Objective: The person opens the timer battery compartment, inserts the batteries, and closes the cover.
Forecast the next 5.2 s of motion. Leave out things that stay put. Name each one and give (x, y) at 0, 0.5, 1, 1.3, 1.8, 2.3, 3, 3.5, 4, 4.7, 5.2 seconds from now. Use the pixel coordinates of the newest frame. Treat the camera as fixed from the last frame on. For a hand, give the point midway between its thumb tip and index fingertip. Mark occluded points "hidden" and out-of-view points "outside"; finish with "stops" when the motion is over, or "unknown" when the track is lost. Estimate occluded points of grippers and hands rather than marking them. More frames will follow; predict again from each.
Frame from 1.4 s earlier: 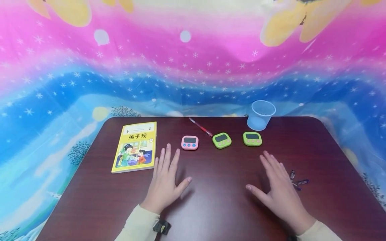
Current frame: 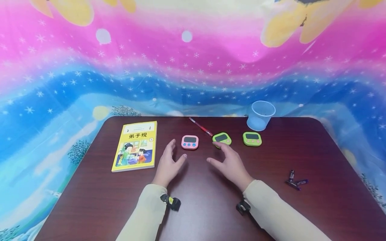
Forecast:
pink digital timer: (190, 142) (190, 142) (190, 142) (190, 143) (195, 147) (202, 151) (211, 162) (209, 166) (216, 167) (217, 170) (216, 173)
left hand: (182, 147) (184, 145) (187, 142) (188, 143) (193, 147) (200, 153) (208, 164) (208, 167) (215, 168) (215, 171) (216, 172)
right hand: (213, 151) (201, 145) (198, 143) (198, 144) (202, 148) (209, 153) (220, 165) (220, 168) (221, 168) (219, 170) (216, 173)

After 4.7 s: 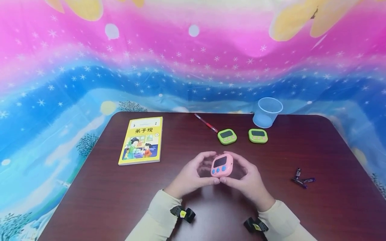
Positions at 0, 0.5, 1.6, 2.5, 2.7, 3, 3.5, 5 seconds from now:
pink digital timer: (222, 165) (221, 168) (218, 166) (218, 158) (217, 158) (219, 158) (222, 159) (219, 160)
right hand: (224, 166) (220, 168) (222, 169) (230, 158) (229, 159) (229, 160) (232, 157) (230, 161)

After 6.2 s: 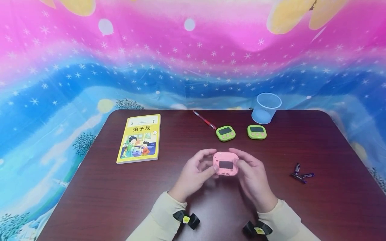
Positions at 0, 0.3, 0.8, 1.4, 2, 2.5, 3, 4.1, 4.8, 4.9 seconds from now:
pink digital timer: (226, 163) (223, 164) (220, 165) (221, 168) (221, 171) (221, 171) (220, 173) (223, 170) (219, 165) (219, 165)
pink battery cover: (226, 155) (224, 156) (220, 157) (221, 160) (221, 162) (221, 163) (221, 164) (224, 158) (242, 159) (243, 161)
right hand: (233, 155) (231, 156) (228, 157) (225, 160) (225, 163) (224, 163) (224, 165) (230, 161) (248, 161) (249, 162)

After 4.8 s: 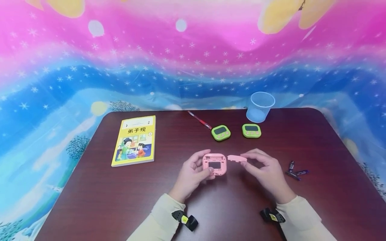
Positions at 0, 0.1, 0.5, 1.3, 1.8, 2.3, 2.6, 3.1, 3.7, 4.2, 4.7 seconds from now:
pink battery cover: (237, 159) (238, 160) (240, 164) (239, 171) stops
right hand: (243, 160) (244, 161) (245, 166) (245, 172) (247, 170) (261, 170) (272, 170) (293, 165) (306, 170) (306, 175) (301, 173)

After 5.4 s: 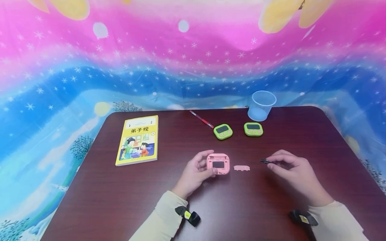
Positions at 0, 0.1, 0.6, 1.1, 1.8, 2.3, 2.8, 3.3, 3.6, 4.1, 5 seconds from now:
pink battery cover: (242, 168) (242, 168) (242, 168) (242, 168) (242, 168) (242, 168) (242, 168) (242, 168) (242, 168) (239, 168) (241, 160)
dark AAA battery: (267, 162) (261, 161) (235, 160) (223, 160) (220, 159) (221, 162) stops
right hand: (270, 164) (264, 164) (240, 161) (227, 161) (232, 159) (230, 161) (231, 163) (231, 163) (238, 161) (245, 164) (246, 163)

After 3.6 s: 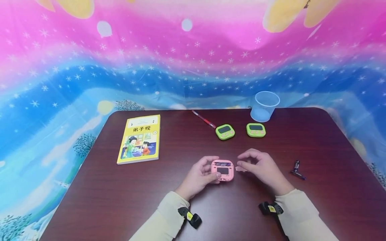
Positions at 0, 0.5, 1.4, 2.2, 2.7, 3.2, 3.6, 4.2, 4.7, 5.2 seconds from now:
pink battery cover: (240, 169) (241, 168) (243, 161) (230, 164) (226, 167) (225, 163) (221, 161) stops
right hand: (240, 162) (247, 165) (248, 164) (237, 166) (232, 167) (230, 163) (228, 164) stops

